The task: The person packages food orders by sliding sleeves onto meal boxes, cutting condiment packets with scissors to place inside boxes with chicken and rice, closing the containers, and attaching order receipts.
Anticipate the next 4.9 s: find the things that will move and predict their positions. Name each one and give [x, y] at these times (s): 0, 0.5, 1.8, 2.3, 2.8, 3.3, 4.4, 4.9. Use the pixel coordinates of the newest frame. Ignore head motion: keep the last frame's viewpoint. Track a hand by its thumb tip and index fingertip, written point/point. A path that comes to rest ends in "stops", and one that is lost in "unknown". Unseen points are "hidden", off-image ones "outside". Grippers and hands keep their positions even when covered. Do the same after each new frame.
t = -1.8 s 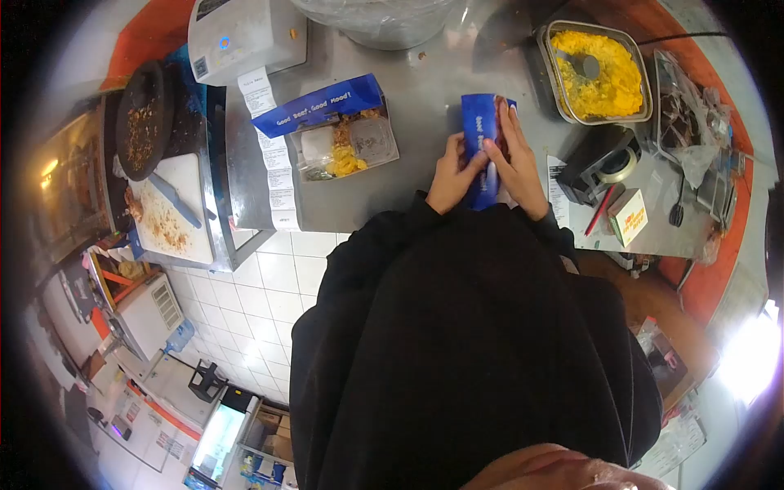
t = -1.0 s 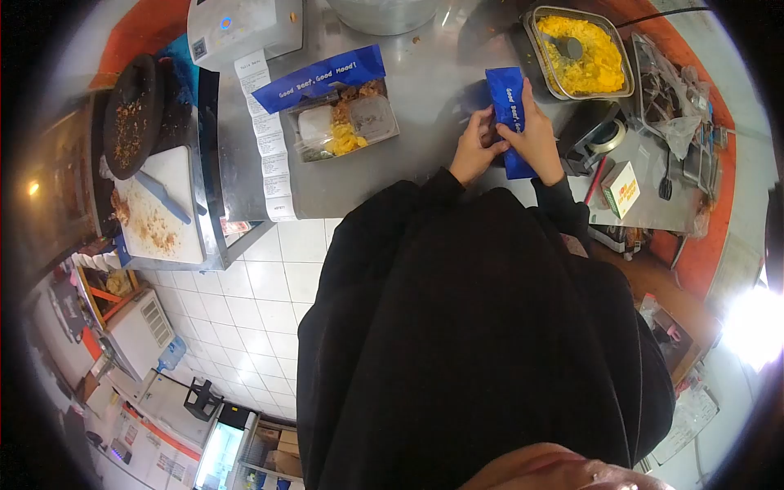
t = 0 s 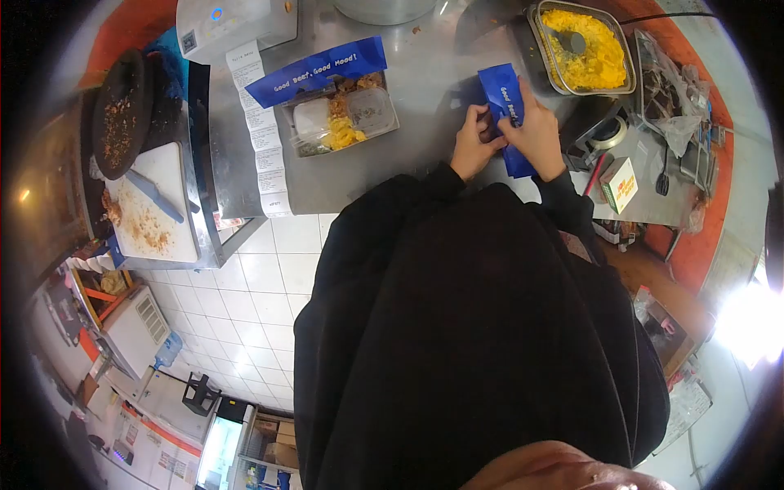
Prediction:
blue printed meal box: [510, 120] [515, 118] [510, 118] [514, 86] stops
blue printed meal box: [334, 108] [334, 108] [334, 108] [334, 108] [401, 118] [425, 117] [418, 143] [419, 123]
left hand: [509, 140]/[493, 112] [515, 138]/[500, 112] [507, 127]/[495, 113] [344, 130]/[346, 125] [351, 116]/[338, 97] [362, 104]/[355, 67] [381, 163]/[384, 151] [384, 144]/[363, 108]
right hand: [506, 119]/[525, 74] [509, 119]/[531, 74] [510, 122]/[521, 80] [508, 114]/[493, 93] [429, 100]/[454, 59] [492, 102]/[495, 73] [468, 170]/[458, 150] [443, 158]/[462, 139]

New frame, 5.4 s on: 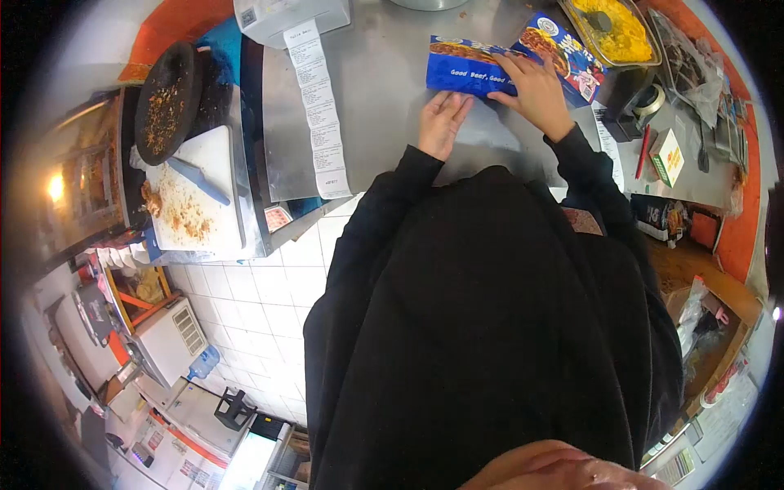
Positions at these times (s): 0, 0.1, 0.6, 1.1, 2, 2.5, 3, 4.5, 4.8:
blue printed meal box: [478, 69] [473, 65] [469, 57] [472, 56] [476, 59] [481, 77] [486, 85] [490, 85] [492, 78]
left hand: [457, 96]/[459, 90] [457, 94]/[460, 85] [470, 87]/[466, 70] [472, 83]/[471, 70] [469, 85]/[468, 76] [458, 98]/[458, 101] [579, 156]/[578, 143] [447, 73]/[430, 78] [449, 71]/[436, 76]
right hand: [497, 94]/[498, 54] [487, 89]/[489, 49] [483, 81]/[477, 45] [482, 80]/[476, 44] [483, 81]/[470, 51] [621, 105]/[624, 96] [633, 144]/[625, 138] [567, 96]/[559, 99] [514, 92]/[508, 105]

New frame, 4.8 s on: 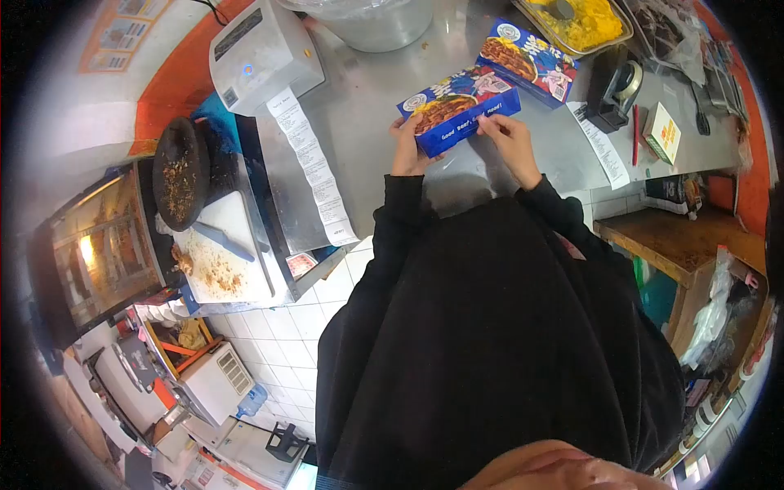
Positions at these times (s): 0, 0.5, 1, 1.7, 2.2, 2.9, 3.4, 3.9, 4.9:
blue printed meal box: [528, 62] [528, 62] [528, 62] [525, 64] [525, 69] [535, 90] [534, 87] [531, 90] [520, 86]
blue printed meal box: [459, 109] [458, 108] [439, 116] [407, 117] stops
left hand: [417, 113]/[410, 117] [415, 116]/[425, 116] [405, 135]/[387, 135] [505, 56]/[478, 48] [509, 66]/[483, 65] [502, 76]/[497, 85] [498, 79]/[504, 85] [501, 84]/[487, 85] [613, 166]/[592, 151]
right hand: [480, 120]/[480, 132] [482, 128]/[503, 134] [477, 116]/[478, 108] [612, 133]/[602, 138] [598, 137]/[597, 141] [595, 109]/[584, 110] [557, 98]/[594, 83] [556, 93]/[584, 98] [616, 142]/[616, 141]

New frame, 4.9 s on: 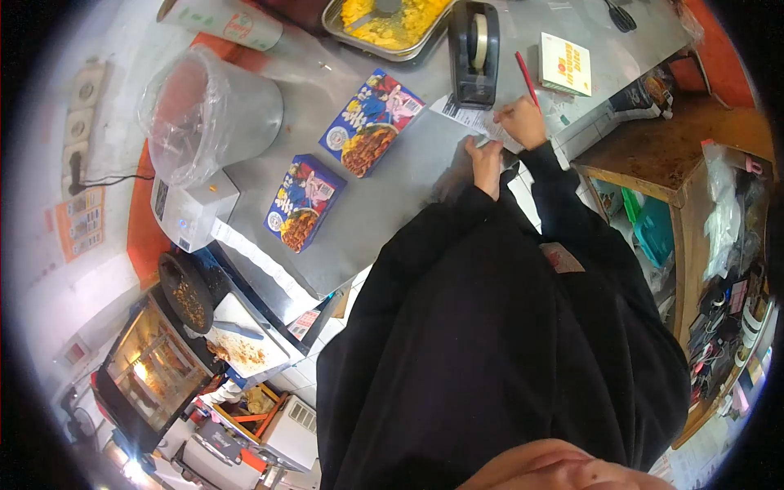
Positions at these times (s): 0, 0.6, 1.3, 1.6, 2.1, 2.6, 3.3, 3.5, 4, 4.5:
blue printed meal box: [372, 122] [372, 122] [372, 122] [372, 122] [364, 121] [286, 210] [390, 196] [499, 170] [701, 222] [708, 268]
blue printed meal box: [303, 202] [303, 202] [303, 202] [303, 202] [303, 202] [303, 214] [398, 208] [493, 183] [686, 222] [700, 260]
short order receipt: [480, 125] [591, 87] [566, 67] [557, 41] [357, 118] [274, 217] [364, 212] [494, 185] [707, 226] [715, 277]
small white and yellow box: [565, 65] [565, 65] [563, 62] [557, 42] [361, 109] [285, 209] [376, 205] [497, 182] [702, 222] [711, 276]
left hand: [502, 145]/[481, 136] [586, 92]/[569, 58] [568, 67]/[550, 44] [567, 62]/[527, 38] [358, 135]/[333, 146] [277, 234]/[264, 236] [353, 227]/[343, 217] [471, 201]/[447, 162] [711, 220]/[705, 212] [721, 277]/[713, 260]
right hand: [500, 114]/[502, 111] [638, 77]/[629, 72] [586, 63]/[589, 59] [576, 37]/[580, 39] [361, 121]/[374, 88] [286, 225]/[301, 177] [404, 190]/[407, 159] [567, 190]/[551, 152] [715, 253]/[707, 241] [732, 313]/[734, 320]

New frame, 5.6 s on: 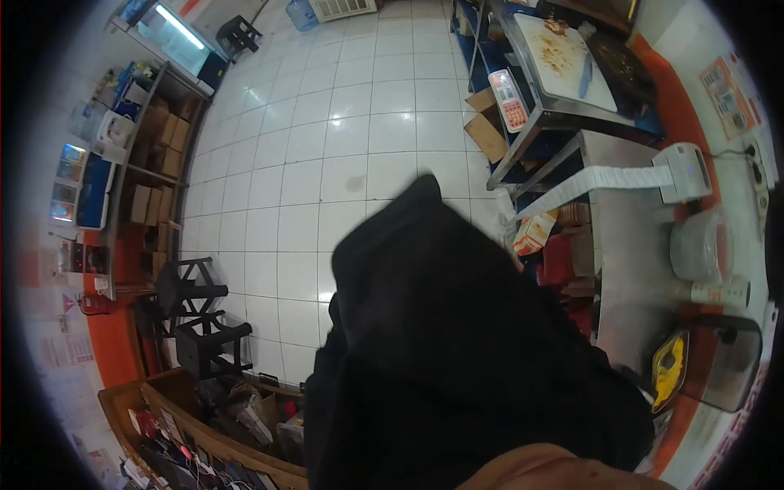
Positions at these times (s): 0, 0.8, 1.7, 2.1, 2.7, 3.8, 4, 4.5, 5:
open chicken and rice box with cup: hidden outside outside outside outside outside outside [613, 81] [679, 283]
open chicken and rice box: hidden outside outside outside outside outside outside [584, 33] [663, 203]
open chicken and rice box with cup: hidden hidden outside outside outside outside outside [555, 33] [634, 144]
open chicken and rice box with cup: hidden hidden outside outside outside outside outside outside [599, 73]
left hand: [446, 297]/[449, 292] outside outside outside outside outside outside [538, 15]/[544, 14] [617, 112]/[623, 109]
right hand: [454, 258]/[448, 248] [488, 45]/[492, 44] outside outside outside outside outside [603, 93]/[612, 98] [668, 262]/[674, 265]

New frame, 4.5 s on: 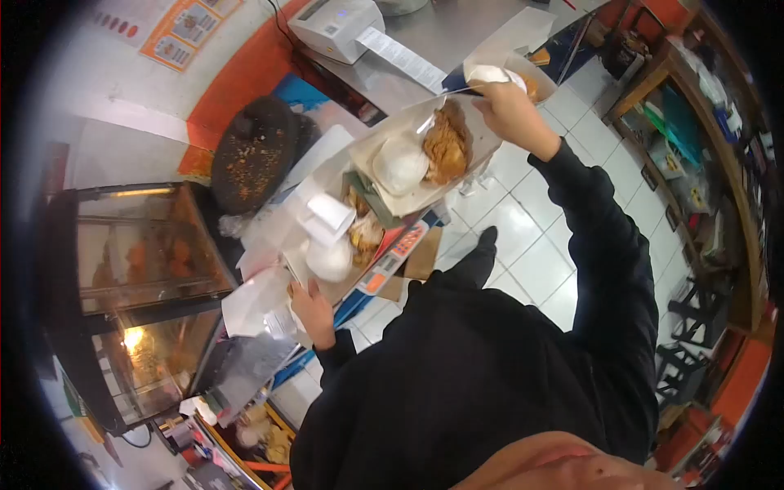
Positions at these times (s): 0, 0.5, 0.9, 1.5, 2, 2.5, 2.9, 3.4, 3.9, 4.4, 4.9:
open chicken and rice box with cup: [512, 80] outside outside outside outside hidden hidden hidden hidden hidden hidden
open chicken and rice box: [420, 156] [498, 10] [484, 14] [485, 12] [485, 12] hidden hidden hidden hidden hidden hidden
open chicken and rice box with cup: [341, 238] [433, 64] [450, 50] [454, 38] [454, 38] hidden hidden hidden hidden hidden hidden
open chicken and rice box with cup: [277, 312] [361, 142] [399, 96] [409, 83] stops
open chicken and rice box: [202, 408] [202, 408] [202, 408] [202, 408] [202, 408] [202, 408] [202, 408] [207, 403] [228, 397] [242, 397] [351, 415]
left hand: [311, 283]/[296, 277] [404, 100]/[384, 97] [427, 73]/[423, 75] [477, 75]/[465, 67] [475, 378]/[469, 372] [339, 419]/[333, 415] [308, 458]/[306, 454] [267, 472]/[267, 468] [228, 424]/[226, 419] [239, 402]/[237, 396] [328, 397]/[339, 385]
right hand: [476, 102]/[471, 89] outside [494, 5]/[488, 1] [521, 18]/[515, 13] [441, 147]/[437, 145] [300, 290]/[298, 287] [229, 407]/[229, 404] [214, 400]/[215, 392] [240, 398]/[246, 391] [259, 404]/[268, 393] [391, 430]/[398, 422]

